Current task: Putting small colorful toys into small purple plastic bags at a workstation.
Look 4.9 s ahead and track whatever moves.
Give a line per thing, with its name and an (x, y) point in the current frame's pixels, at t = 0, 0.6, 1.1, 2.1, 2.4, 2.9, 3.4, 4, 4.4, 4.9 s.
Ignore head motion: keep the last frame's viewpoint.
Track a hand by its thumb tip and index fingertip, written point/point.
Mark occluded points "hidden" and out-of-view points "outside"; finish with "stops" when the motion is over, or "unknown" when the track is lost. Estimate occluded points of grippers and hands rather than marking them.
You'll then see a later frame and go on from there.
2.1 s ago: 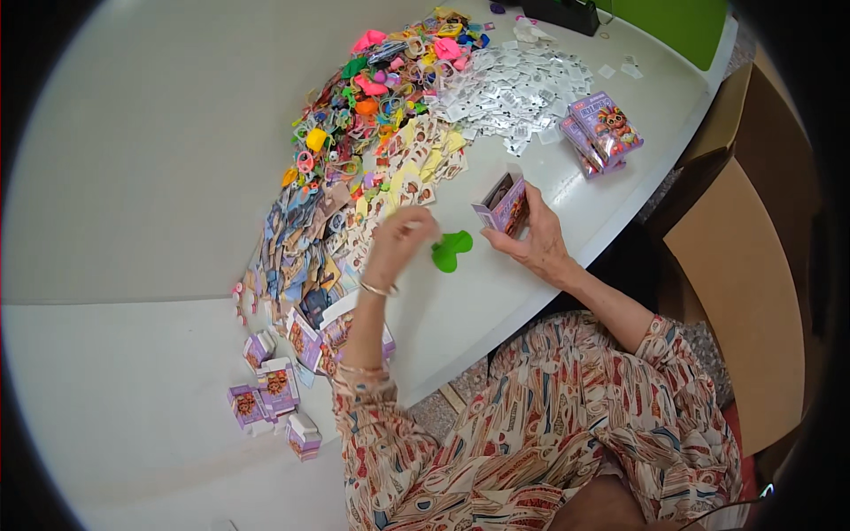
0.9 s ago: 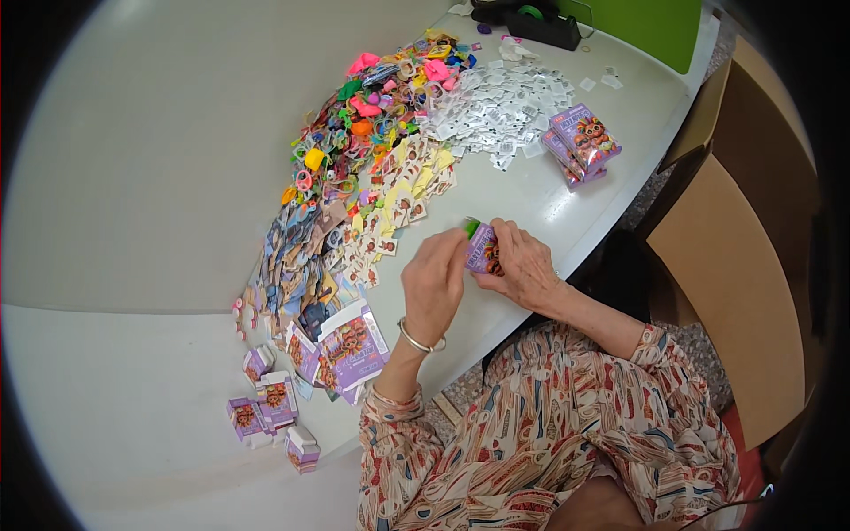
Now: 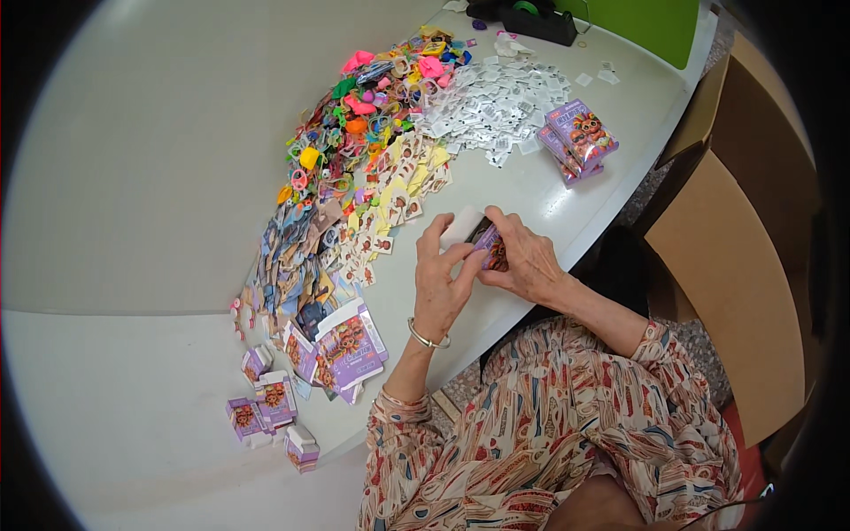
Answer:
purple printed carton: (487, 244) (489, 248) (494, 248) (497, 259) (502, 262) (505, 267) (548, 169) (553, 143) stops
purple printed carton: (352, 345) (352, 345) (352, 345) (352, 345) (352, 345) (352, 345) (352, 345) (354, 347) (435, 271) (446, 262)
left hand: (475, 255)/(468, 236) (474, 240)/(473, 222) (475, 243)/(475, 227) (462, 255)/(477, 240) (479, 258)/(484, 242) (492, 286)/(487, 250) (428, 294)/(397, 273) (357, 327)/(340, 321) (430, 258)/(428, 264) (430, 282)/(401, 264)
right hand: (482, 274)/(489, 206) (490, 272)/(484, 216) (490, 275)/(495, 214) (501, 285)/(501, 223) (504, 288)/(501, 224) (499, 294)/(500, 228) (555, 174)/(576, 111) (527, 162)/(547, 94) (444, 309)/(456, 241) (462, 300)/(471, 232)

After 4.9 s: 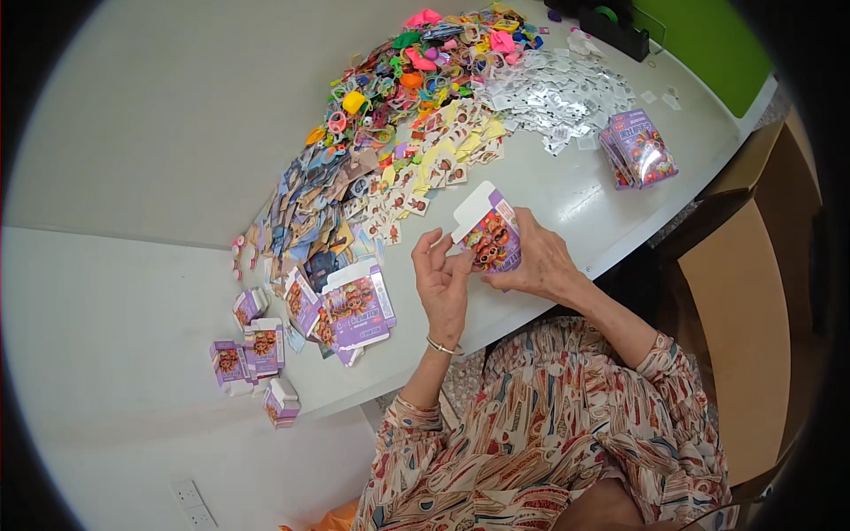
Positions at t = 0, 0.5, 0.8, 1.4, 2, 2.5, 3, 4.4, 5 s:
purple printed carton: (490, 235) (499, 245) (502, 250) (521, 271) (525, 266) (523, 272) (531, 274) (508, 254) (509, 239)
left hand: (466, 252)/(439, 228) (482, 256)/(483, 241) (480, 247)/(477, 225) (499, 282)/(491, 223) (500, 268)/(490, 231) (487, 253)/(490, 242) (496, 267)/(498, 244) (340, 213)/(333, 213) (373, 202)/(371, 196)
right hand: (492, 278)/(514, 211) (500, 277)/(513, 220) (501, 281)/(503, 240) (521, 300)/(511, 265) (519, 294)/(509, 258) (520, 299)/(510, 260) (525, 301)/(513, 261) (507, 288)/(516, 227) (506, 278)/(520, 218)

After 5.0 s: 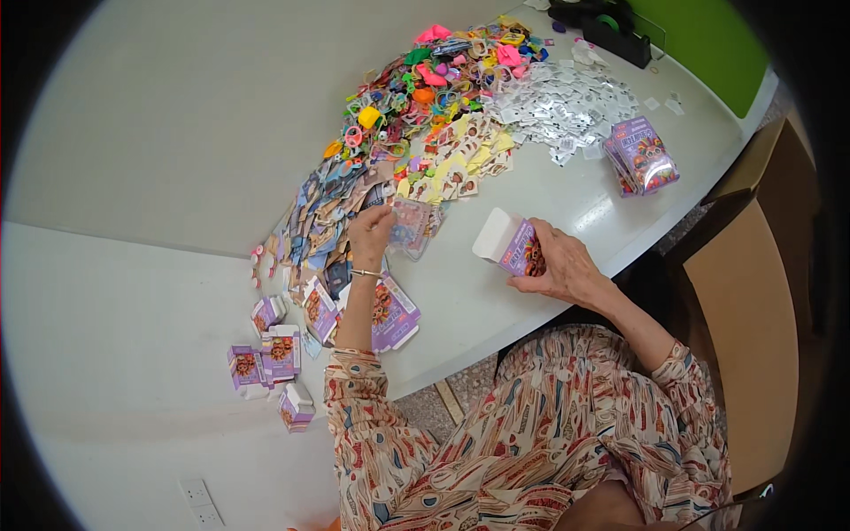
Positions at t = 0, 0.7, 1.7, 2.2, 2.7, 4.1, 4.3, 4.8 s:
purple printed carton: (521, 247) (521, 240) (536, 225) (552, 198) stops
purple printed carton: (388, 312) (388, 312) (388, 312) (388, 312) (401, 281) (540, 267) (541, 278) (544, 271)
small clear sticker packet: (412, 226) (445, 184) (417, 233) stops
left hand: (392, 211)/(391, 205) (422, 195)/(418, 187) (466, 247)/(465, 238) (411, 320)/(371, 284) (376, 262)/(374, 268) (510, 277)/(506, 247) (521, 285)/(519, 236) (525, 277)/(517, 234)
right hand: (518, 284)/(532, 227) (519, 273)/(541, 228) (533, 258)/(555, 206) (663, 501)/(488, 470) (754, 446)/outside (528, 300)/(540, 253) (533, 313)/(545, 267) (532, 304)/(547, 259)

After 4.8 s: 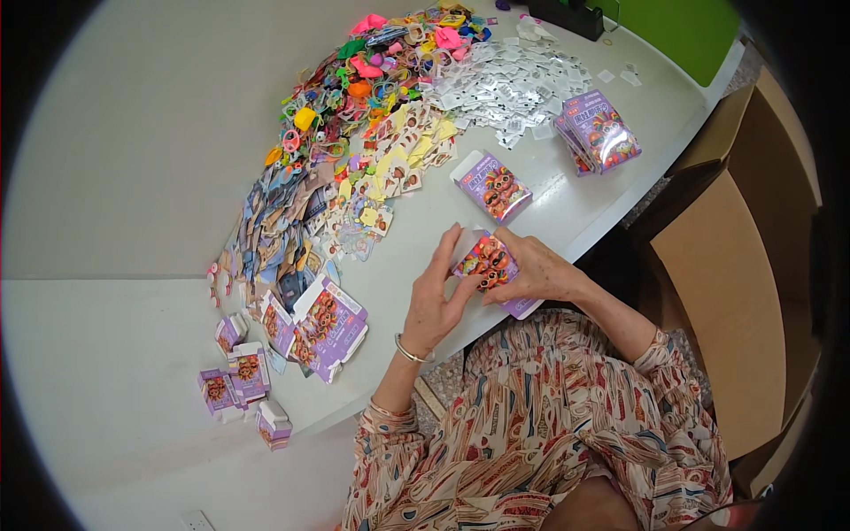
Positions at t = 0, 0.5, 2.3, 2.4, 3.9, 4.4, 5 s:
purple printed carton: (493, 268) (496, 278) (489, 248) (488, 248) (477, 262) (477, 257) (483, 245)
purple and brown card: hidden hidden (360, 209) (363, 211) (443, 256) (443, 248) hidden
left hand: (475, 274)/(461, 230) (464, 261)/(467, 247) (334, 211)/(332, 204) (335, 210)/(334, 204) (425, 238)/(425, 230) (421, 232)/(424, 232) (355, 224)/(364, 221)
right hand: (486, 302)/(498, 251) (491, 313)/(500, 260) (490, 282)/(512, 233) (490, 282)/(511, 233) (490, 293)/(488, 239) (487, 287)/(495, 233) (493, 275)/(497, 215)

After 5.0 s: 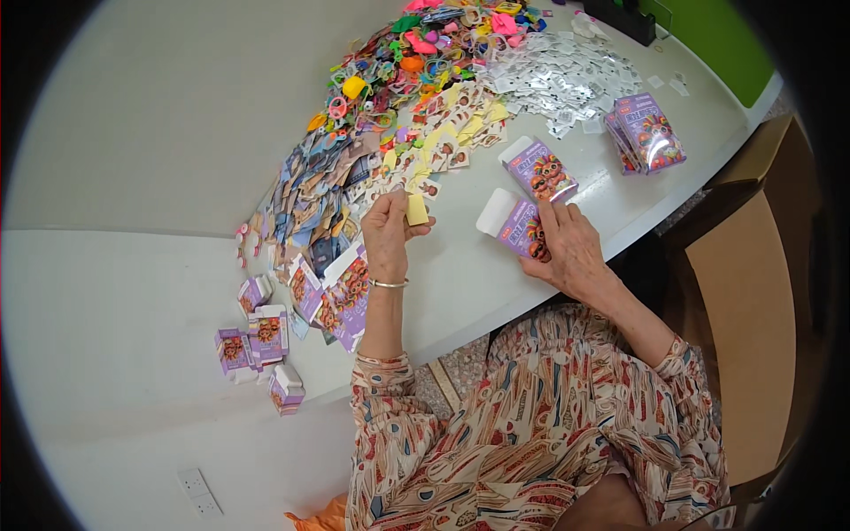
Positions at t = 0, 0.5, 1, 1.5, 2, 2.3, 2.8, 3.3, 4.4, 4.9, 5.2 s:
purple printed carton: (523, 230) (508, 217) (537, 211) stops
purple printed carton: (353, 291) (353, 291) (355, 289) (482, 237) (504, 245) (506, 261) (513, 255) (510, 261) (500, 253) (488, 279) (489, 273)
small yellow sticker: (417, 210) (399, 179) stops
left hand: (400, 191)/(410, 190) (389, 286)/(359, 254) (357, 260)/(342, 260) (465, 228)/(460, 224) (461, 252)/(455, 224) (475, 269)/(474, 226) (492, 278)/(484, 226) (470, 251)/(477, 238) (429, 228)/(423, 216) (411, 214)/(379, 197) (402, 216)/(376, 198)
right hand: (532, 260)/(543, 200) (523, 264)/(534, 205) (492, 310)/(491, 262) (476, 285)/(499, 213) (493, 281)/(498, 232) (502, 295)/(503, 252) (509, 295)/(503, 248) (509, 301)/(500, 247) (502, 287)/(516, 218) (496, 303)/(506, 241) (494, 298)/(504, 240)

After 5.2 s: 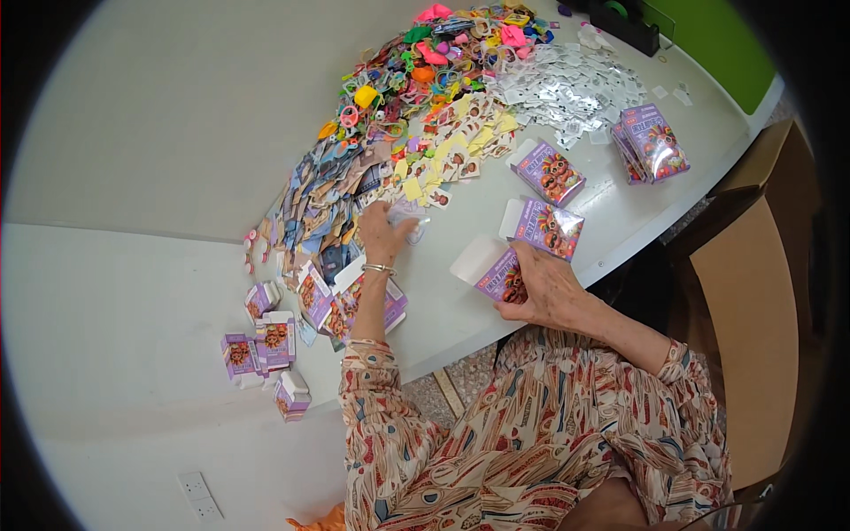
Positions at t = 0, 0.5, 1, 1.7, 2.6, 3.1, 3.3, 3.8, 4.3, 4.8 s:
purple printed carton: (502, 277) (495, 268) (478, 244) (491, 227) stops
purple printed carton: (365, 300) (365, 300) (374, 289) (471, 260) (504, 259) (517, 275) (519, 268) (522, 276) (524, 277) (508, 265)
small clear sticker packet: (406, 219) (463, 252) hidden hidden hidden hidden hidden hidden hidden hidden
left hand: (414, 223)/(388, 206) (438, 239)/(438, 239) (390, 288)/(361, 265) (461, 241)/(452, 244) (477, 270)/(472, 237) (498, 295)/(493, 240) (499, 281)/(490, 229) (487, 259)/(488, 242) (488, 272)/(491, 248) (473, 264)/(481, 249)
right hand: (504, 305)/(515, 248) (502, 294)/(515, 255) (499, 277)/(502, 216) (460, 311)/(488, 227) (501, 289)/(501, 263) (514, 306)/(506, 275) (514, 301)/(507, 272) (515, 303)/(512, 275) (518, 306)/(516, 278) (533, 312)/(527, 213)

